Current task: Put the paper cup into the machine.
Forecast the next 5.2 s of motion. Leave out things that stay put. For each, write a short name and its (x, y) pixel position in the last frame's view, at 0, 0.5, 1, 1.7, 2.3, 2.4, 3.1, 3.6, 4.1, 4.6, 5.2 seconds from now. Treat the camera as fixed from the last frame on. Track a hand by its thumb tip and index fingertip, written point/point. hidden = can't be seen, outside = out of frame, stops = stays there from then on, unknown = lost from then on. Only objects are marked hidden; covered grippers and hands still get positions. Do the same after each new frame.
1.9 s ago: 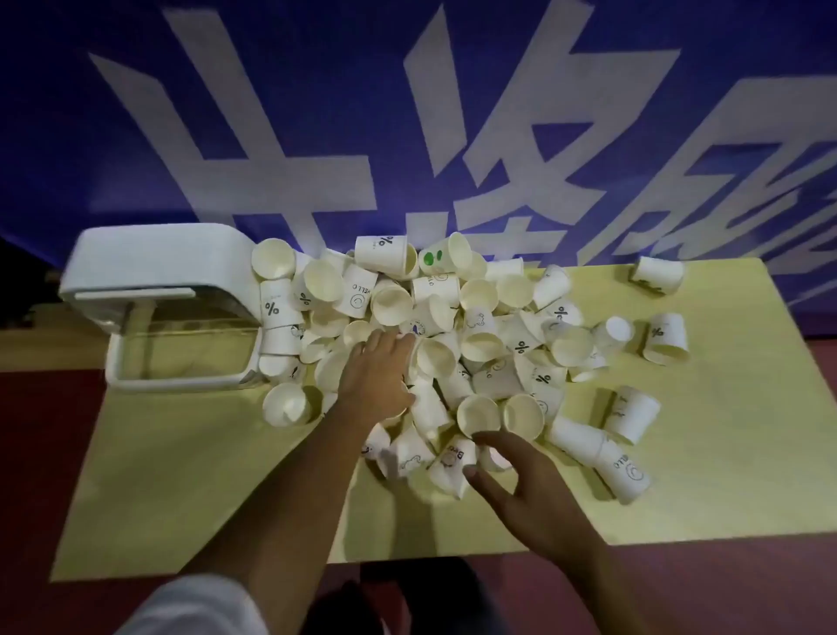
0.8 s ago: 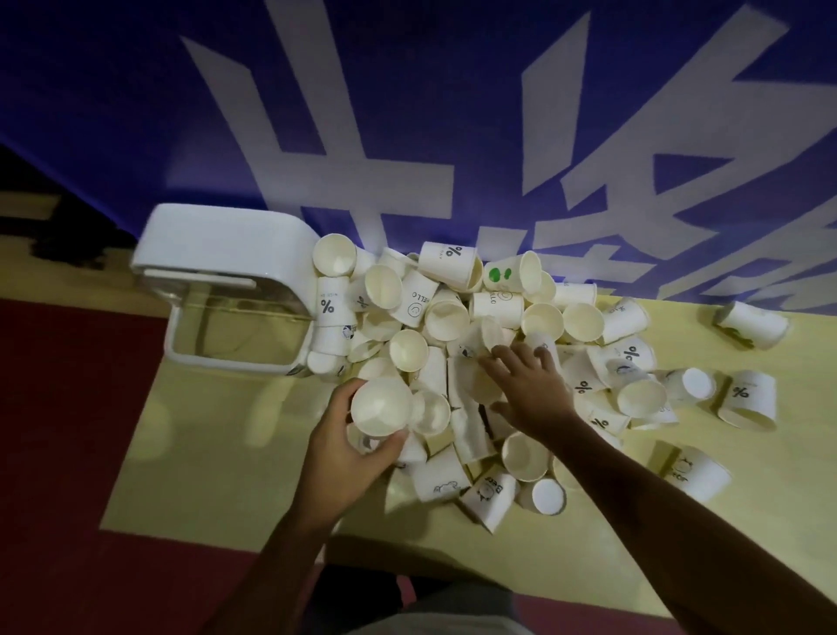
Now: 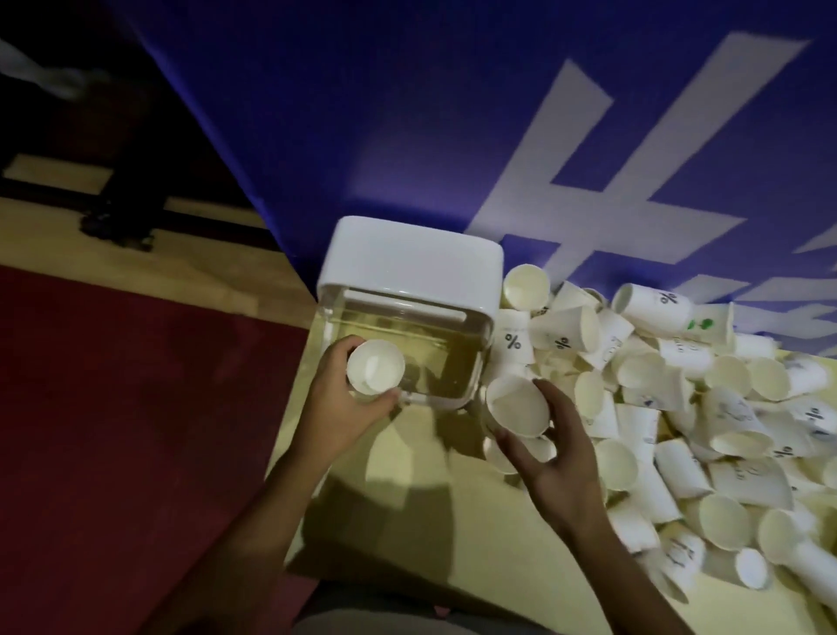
white paper cup: (375, 368) (360, 351) (342, 347) hidden hidden hidden hidden hidden hidden hidden hidden
white paper cup: (515, 406) (426, 370) (358, 338) (355, 352) (354, 356) (354, 356) (354, 356) (354, 356) hidden hidden hidden
white paper cup: (501, 452) (501, 452) (501, 452) (501, 452) (501, 452) (513, 453) (458, 454) (392, 431) (335, 347) (356, 359) hidden
white paper cup: (579, 492) (579, 492) (579, 492) (579, 492) (579, 492) (579, 492) (576, 487) (548, 468) (407, 404) (397, 388) (353, 351)
left hand: (399, 394)/(367, 343) (370, 374)/(361, 331) (335, 356)/(341, 324) (338, 354)/(353, 345) (518, 467)/(513, 410) (531, 483)/(527, 415) (491, 485)/(462, 427) (419, 462)/(392, 408) (349, 372)/(328, 325) (363, 385)/(355, 345) (324, 327)/(339, 320)
right hand: (498, 433)/(531, 387) (407, 390)/(444, 358) (342, 359)/(379, 324) (346, 373)/(371, 328) (509, 488)/(506, 466) (550, 519)/(551, 495) (554, 510)/(591, 466) (523, 485)/(566, 450) (379, 427)/(422, 388) (371, 409)/(412, 368) (326, 371)/(366, 331)

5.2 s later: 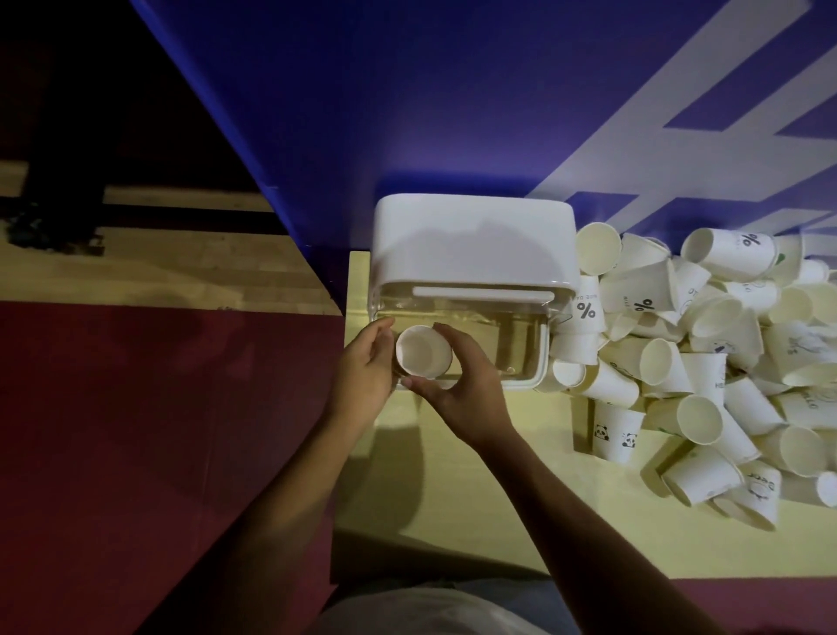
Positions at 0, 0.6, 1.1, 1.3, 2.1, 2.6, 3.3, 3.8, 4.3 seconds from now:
paper cup with panda print: (616, 432) (616, 432) (616, 432) (616, 432) (640, 450) (619, 478) (463, 425) (420, 349) hidden
white printed paper cup: (702, 475) (702, 475) (702, 475) (702, 475) (706, 479) (679, 463) (578, 436) (501, 371) (421, 350)
left hand: (385, 330)/(394, 317) (393, 360)/(398, 329) (533, 410)/(532, 382) (630, 441)/(622, 409) (665, 476)/(627, 443) (642, 502)/(610, 458) (486, 455)/(453, 398) (445, 378)/(415, 327) (433, 399)/(405, 329)
right hand: (404, 381)/(434, 328) (419, 374)/(430, 323) (558, 444)/(555, 424) (631, 487)/(620, 471) (732, 487)/(713, 498) (719, 450)/(704, 471) (566, 460)/(609, 417) (487, 400)/(534, 360) (409, 377)/(442, 327)

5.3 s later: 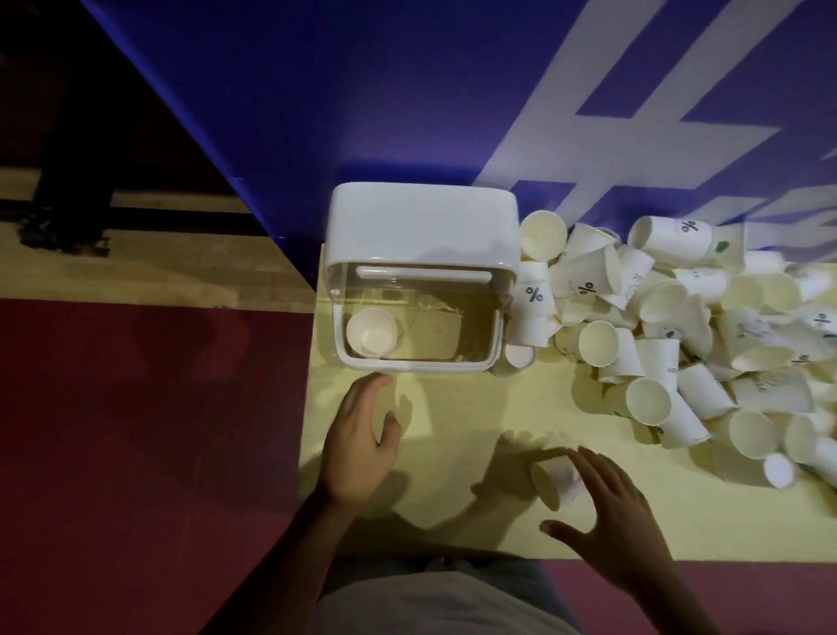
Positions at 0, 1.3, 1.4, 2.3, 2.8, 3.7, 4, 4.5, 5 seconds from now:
white printed paper cup: (557, 481) (528, 454) (525, 454) (369, 357) (379, 333) hidden hidden hidden hidden
paper cup with small green mark: (642, 401) (641, 399) (640, 400) (497, 378) (463, 364) (365, 328) stops
left hand: (391, 413)/(387, 377) (569, 477)/(537, 430) (565, 476)/(536, 431) (402, 374)/(359, 330) (391, 355)/(365, 311) (333, 325)/(352, 318) (337, 325)/(352, 313) (347, 332)/(355, 311) (422, 367)/(419, 349)
right hand: (542, 525)/(569, 450) (626, 427)/(658, 375) (628, 422)/(659, 376) (471, 395)/(507, 357) (435, 381)/(477, 339) (338, 351)/(373, 297) (340, 351)/(378, 300) (351, 352)/(385, 297) (476, 376)/(493, 347)

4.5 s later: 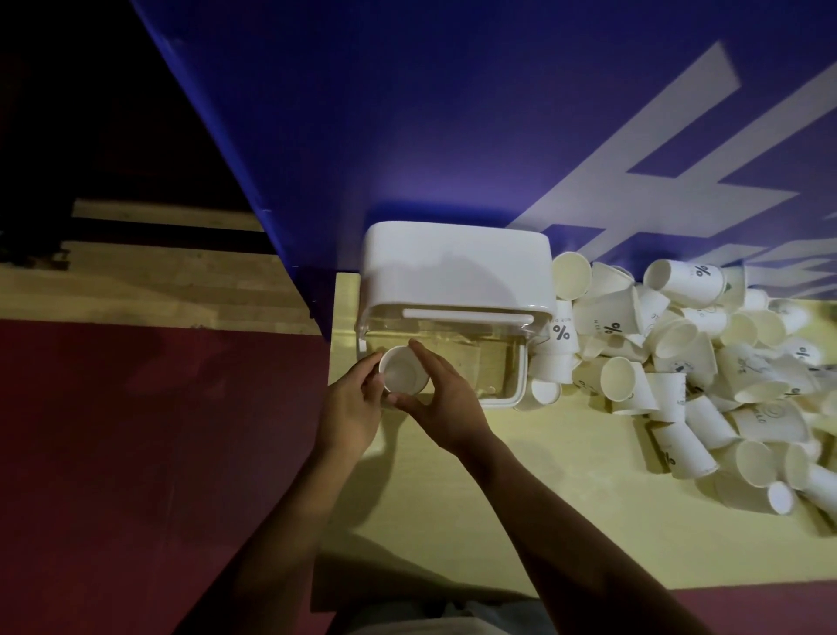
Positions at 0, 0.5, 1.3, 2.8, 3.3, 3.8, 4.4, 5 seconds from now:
white paper cup: (694, 355) (694, 355) (694, 355) (683, 395) (470, 410) (399, 367) (400, 368) hidden
paper cup with animal drawing: (751, 374) (751, 374) (751, 374) (815, 377) (603, 388) (518, 385) (456, 370) (403, 369)
left hand: (379, 373)/(384, 350) (465, 411)/(461, 392) (823, 388)/(761, 380) (770, 416)/(705, 370) (528, 428)/(468, 392) (431, 394)/(391, 351) (423, 392)/(386, 348) (380, 373)/(384, 347)
right hand: (387, 395)/(418, 336) (516, 418)/(527, 387) (802, 440)/(808, 439) outside (618, 419)/(637, 374) (512, 417)/(537, 366) (445, 396)/(474, 340) (391, 387)/(410, 337)

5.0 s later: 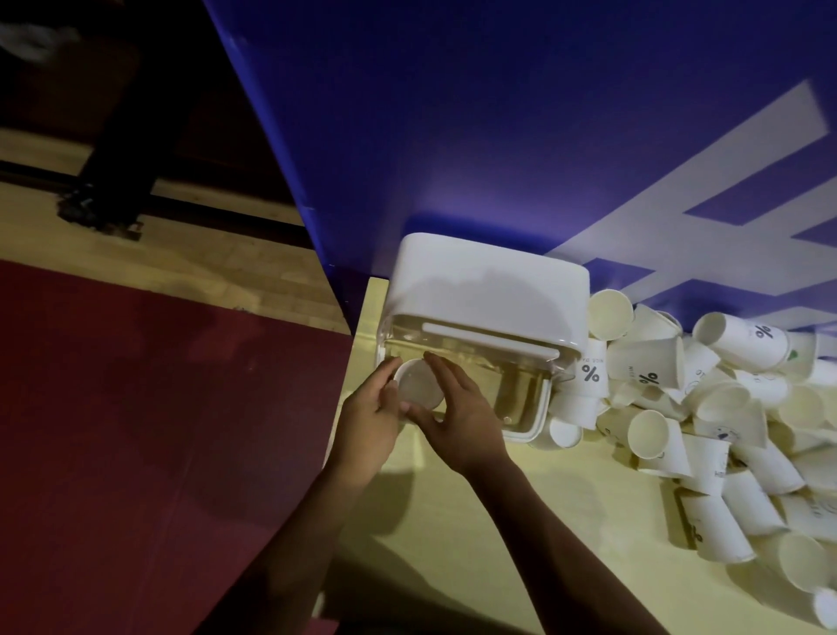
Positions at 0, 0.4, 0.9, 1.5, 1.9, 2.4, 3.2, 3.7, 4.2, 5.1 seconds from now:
paper cup with percent sign: (646, 363) (646, 363) (646, 363) (661, 343) (694, 375) (724, 477) (556, 453) (412, 388) (424, 378) hidden
paper cup with green leaves: (799, 354) (799, 354) (799, 354) (799, 354) (799, 354) (799, 353) (742, 447) (555, 420) (497, 393) (420, 379)
left hand: (393, 383)/(402, 358) (394, 386)/(404, 354) (559, 430)/(568, 400) (696, 393)/(690, 329) (752, 413)/(737, 346) (818, 517)/(742, 445) (625, 489)/(558, 430) (451, 417)/(404, 361) (451, 408)/(419, 352) (392, 379)/(402, 351)
right hand: (401, 399)/(430, 352) (403, 399)/(432, 344) (583, 461)/(590, 428) (821, 514)/(815, 486) outside (799, 363)/(809, 342) (732, 479)/(761, 417) (535, 453)/(575, 393) (470, 427)/(507, 368) (408, 403)/(430, 346)

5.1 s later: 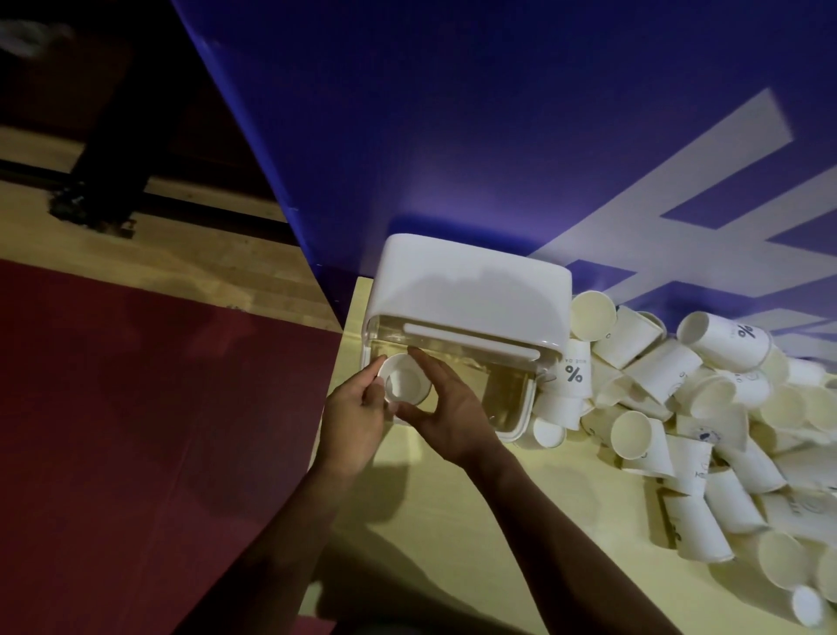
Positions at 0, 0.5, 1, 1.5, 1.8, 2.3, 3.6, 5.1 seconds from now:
paper cup with percent sign: (725, 340) (725, 340) (725, 340) (748, 347) (721, 334) (799, 356) (552, 459) hidden
white printed paper cup: hidden hidden (816, 465) (816, 465) (816, 465) (819, 465) (697, 444) (412, 385)
left hand: (376, 380)/(386, 351) (385, 393)/(389, 369) (643, 434)/(639, 409) (764, 381)/(803, 322) (747, 372)/(771, 327) outside (615, 497)/(565, 429) (372, 379)/(376, 356)
right hand: (391, 403)/(414, 346) (435, 405)/(450, 371) (632, 472)/(622, 474) (834, 530)/(835, 538) outside outside (684, 476)/(718, 421) (390, 417)/(428, 356)

